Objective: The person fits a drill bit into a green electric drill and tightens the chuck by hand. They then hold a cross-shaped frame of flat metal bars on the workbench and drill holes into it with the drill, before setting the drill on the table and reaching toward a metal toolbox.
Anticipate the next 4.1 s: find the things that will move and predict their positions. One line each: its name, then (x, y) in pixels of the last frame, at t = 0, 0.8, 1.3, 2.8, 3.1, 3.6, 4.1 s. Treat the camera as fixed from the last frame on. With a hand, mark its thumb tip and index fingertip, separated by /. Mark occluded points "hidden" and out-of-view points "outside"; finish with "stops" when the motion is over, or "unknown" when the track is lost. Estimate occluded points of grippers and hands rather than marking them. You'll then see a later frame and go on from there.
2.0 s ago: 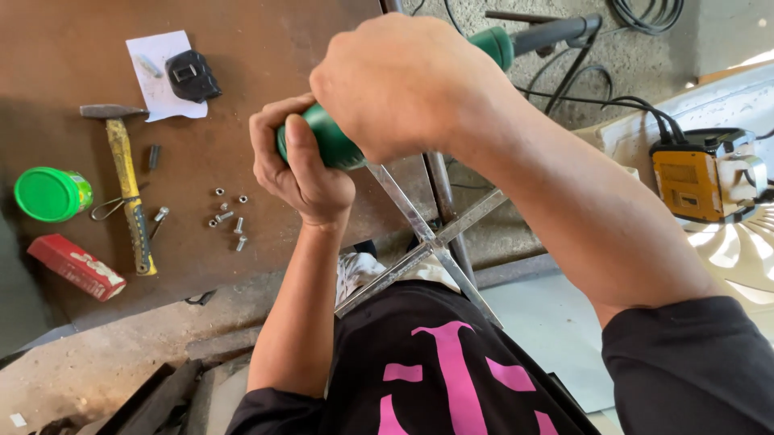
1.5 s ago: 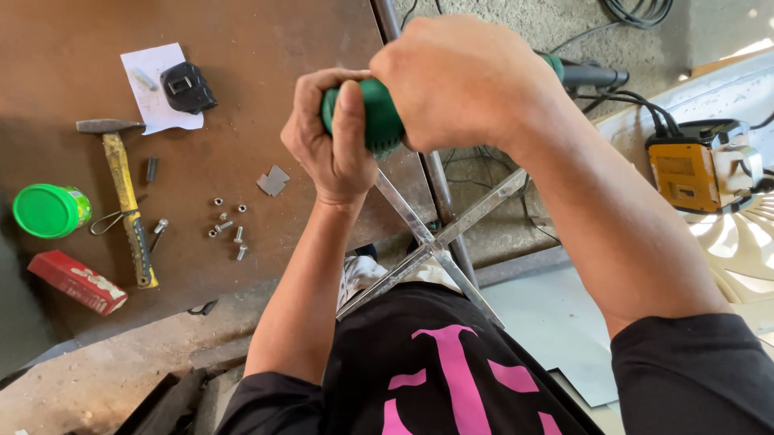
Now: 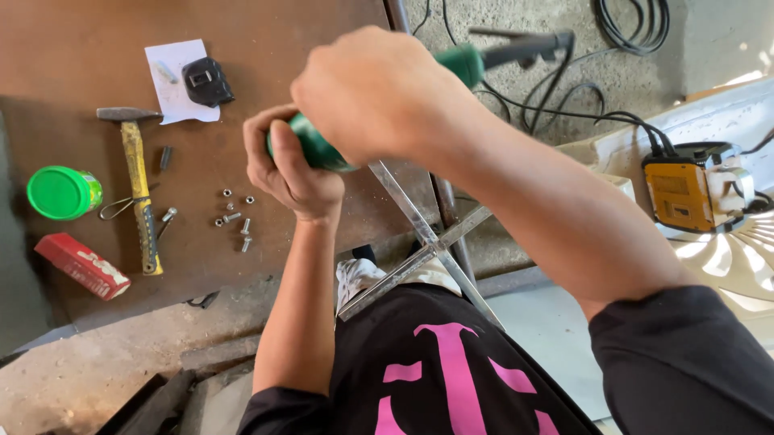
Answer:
green electric drill: (339, 133) (421, 87) (321, 132) (297, 109) (332, 91) (394, 121) (439, 277)
left hand: (281, 124)/(298, 111) (393, 47)/(395, 47) (260, 125)/(279, 110) (212, 93)/(243, 83) (270, 55)/(295, 51) (314, 125)/(329, 100) (394, 183)/(399, 197)
right hand: (356, 129)/(355, 120) (444, 127)/(450, 84) (340, 129)/(332, 118) (334, 121)/(302, 93) (374, 112)/(365, 74) (429, 155)/(433, 117) (490, 313)/(482, 281)

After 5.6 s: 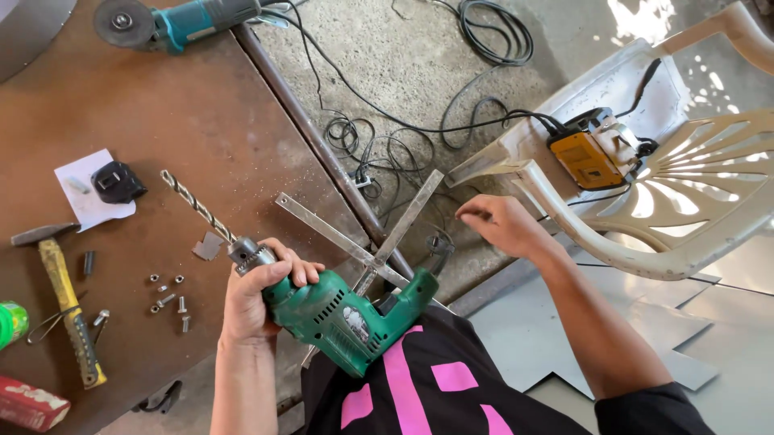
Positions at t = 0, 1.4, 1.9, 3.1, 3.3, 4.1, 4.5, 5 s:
green electric drill: (333, 317) (352, 309) (349, 309) (360, 313) (359, 312) (359, 308) (360, 308) (374, 298)
metal chuck key: (438, 244) (461, 263) (342, 223) (345, 231) (329, 235) (341, 223) (348, 240) (358, 264)
left hand: (282, 267)/(287, 263) (337, 227)/(342, 231) (285, 196)/(337, 220) (329, 210)/(344, 225) (308, 204)/(338, 223) (294, 200)/(336, 224) (314, 197)/(340, 216) (337, 193)/(370, 196)
right hand: (464, 220)/(456, 211) (460, 263)/(480, 243) (331, 231)/(327, 214) (337, 238)/(362, 233) (328, 243)/(339, 228) (333, 227)/(353, 237) (336, 230)/(361, 238) (383, 288)/(343, 244)

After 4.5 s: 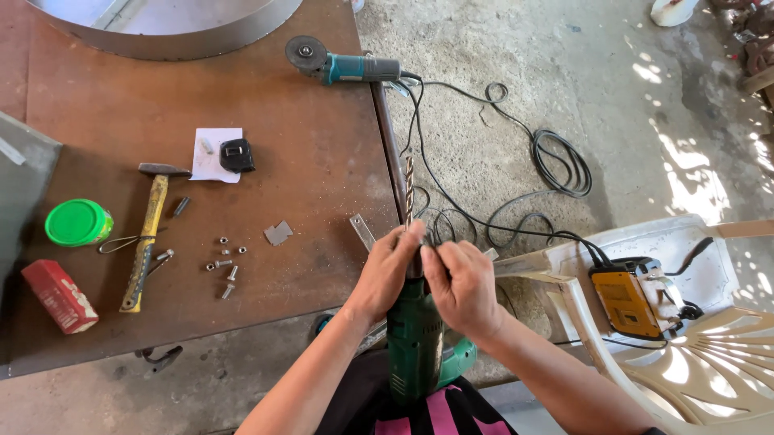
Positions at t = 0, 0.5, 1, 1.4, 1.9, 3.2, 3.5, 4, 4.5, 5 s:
metal chuck key: (440, 262) (447, 280) (440, 289) (437, 296) (451, 248) (440, 263) (441, 266) (437, 277) (444, 277) (447, 264)
left hand: (414, 225)/(423, 249) (430, 230)/(452, 243) (427, 232)/(449, 254) (439, 238)/(464, 250) (406, 225)/(430, 250) (406, 219)/(436, 256) (419, 227)/(441, 258) (434, 243)/(445, 256) (419, 232)/(428, 244) (402, 227)/(434, 258)
right hand: (423, 255)/(439, 270) (457, 310)/(439, 262) (449, 312)/(449, 279) (437, 323)/(459, 285) (458, 314)/(470, 279) (438, 305)/(442, 243) (435, 309)/(450, 251) (424, 311)/(452, 256) (430, 312)/(461, 262) (436, 302)/(462, 253)

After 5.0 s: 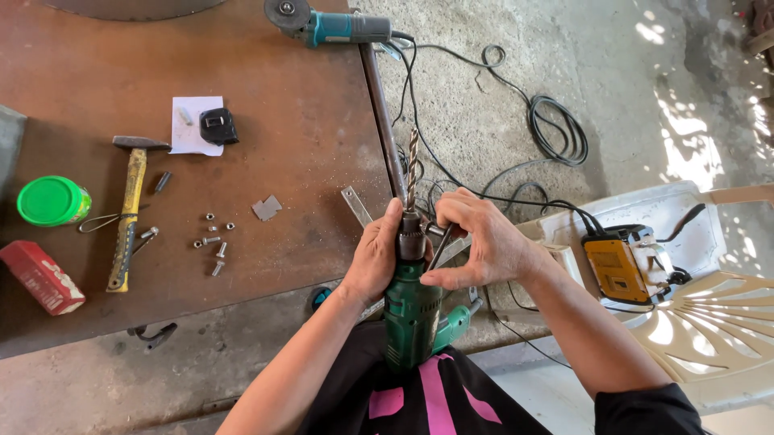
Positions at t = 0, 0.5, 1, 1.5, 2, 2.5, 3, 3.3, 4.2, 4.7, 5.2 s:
metal chuck key: (440, 242) (440, 237) (426, 238) (422, 243) (418, 252) (430, 244) (434, 252) (436, 236) (413, 243) (417, 243) (422, 233)
left hand: (393, 202)/(426, 235) (400, 198)/(430, 235) (416, 204)/(428, 224) (417, 205)/(436, 212) (418, 218)/(431, 229) (416, 210)/(428, 222) (406, 202)/(426, 226) (391, 195)/(422, 229) (412, 207)/(421, 223) (413, 211)/(423, 226) (417, 219)/(421, 233)
right hand: (428, 281)/(456, 231) (435, 280)/(454, 230) (417, 282)/(444, 216) (415, 277)/(435, 213) (408, 283)/(438, 232) (422, 276)/(457, 235) (427, 247)/(465, 247) (435, 218)/(460, 228) (409, 256)/(425, 209) (410, 265)/(430, 225) (414, 248)/(433, 232)

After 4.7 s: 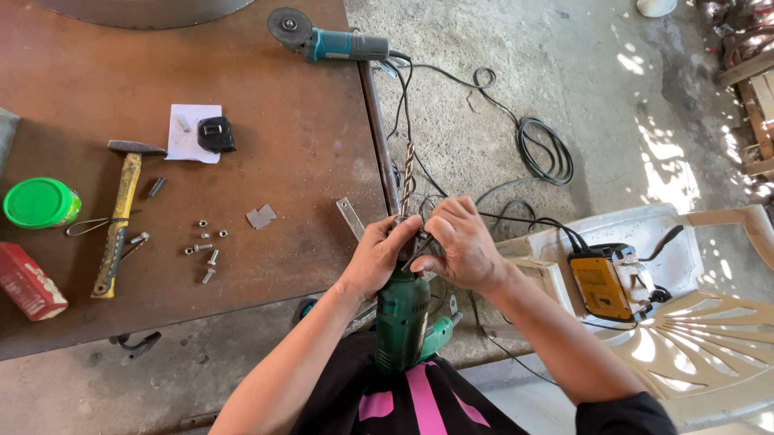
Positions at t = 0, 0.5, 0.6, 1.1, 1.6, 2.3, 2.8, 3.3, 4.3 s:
green electric drill: (402, 317) (396, 319) (398, 322) (396, 315) (390, 315) (401, 316) (465, 259) (421, 187) (399, 165)
metal chuck key: (417, 251) (422, 242) (422, 245) (429, 246) (470, 313) hidden hidden hidden hidden
left hand: (413, 219)/(422, 235) (417, 227)/(420, 242) (413, 226)/(419, 238) (382, 214)/(402, 238) (363, 210)/(387, 237) (376, 211)/(399, 238) (383, 198)/(392, 232) (411, 152)/(412, 158) (387, 134)/(385, 143)
right hand: (410, 273)/(430, 233) (414, 256)/(432, 241) (412, 246)/(427, 240) (434, 264)/(419, 246) (472, 306)/(473, 311) (464, 325)/(473, 320) (507, 310)/(511, 265) (443, 212)/(458, 188) (425, 184)/(411, 162)

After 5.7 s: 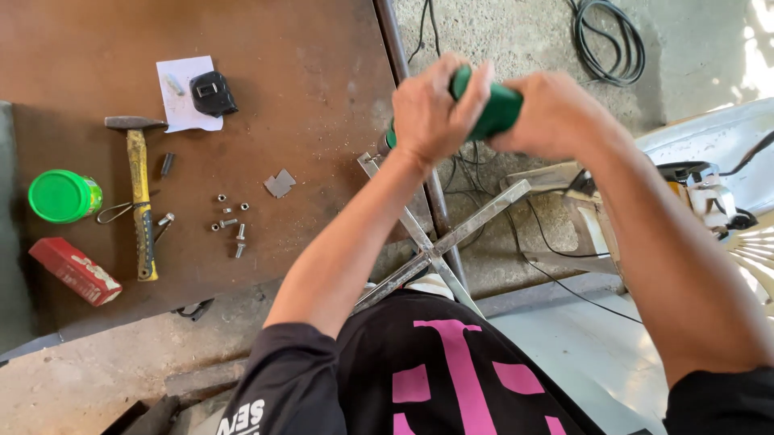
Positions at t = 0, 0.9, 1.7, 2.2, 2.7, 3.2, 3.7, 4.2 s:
green electric drill: (478, 111) (445, 152) (513, 148) (417, 132) (396, 62) (464, 186) (317, 128) (370, 41)
left hand: (484, 71)/(469, 87) (429, 124)/(425, 119) (549, 121)/(517, 124) (396, 104)/(396, 99) (366, 14)/(374, 24) (475, 173)/(460, 154) (268, 119)/(290, 108) outside
right hand: (495, 149)/(499, 124) (465, 176)/(469, 150) (517, 187)/(539, 172) (441, 155)/(443, 128) (422, 106)/(449, 71) (469, 213)/(482, 182) (351, 132)/(353, 121) (390, 61)/(417, 35)

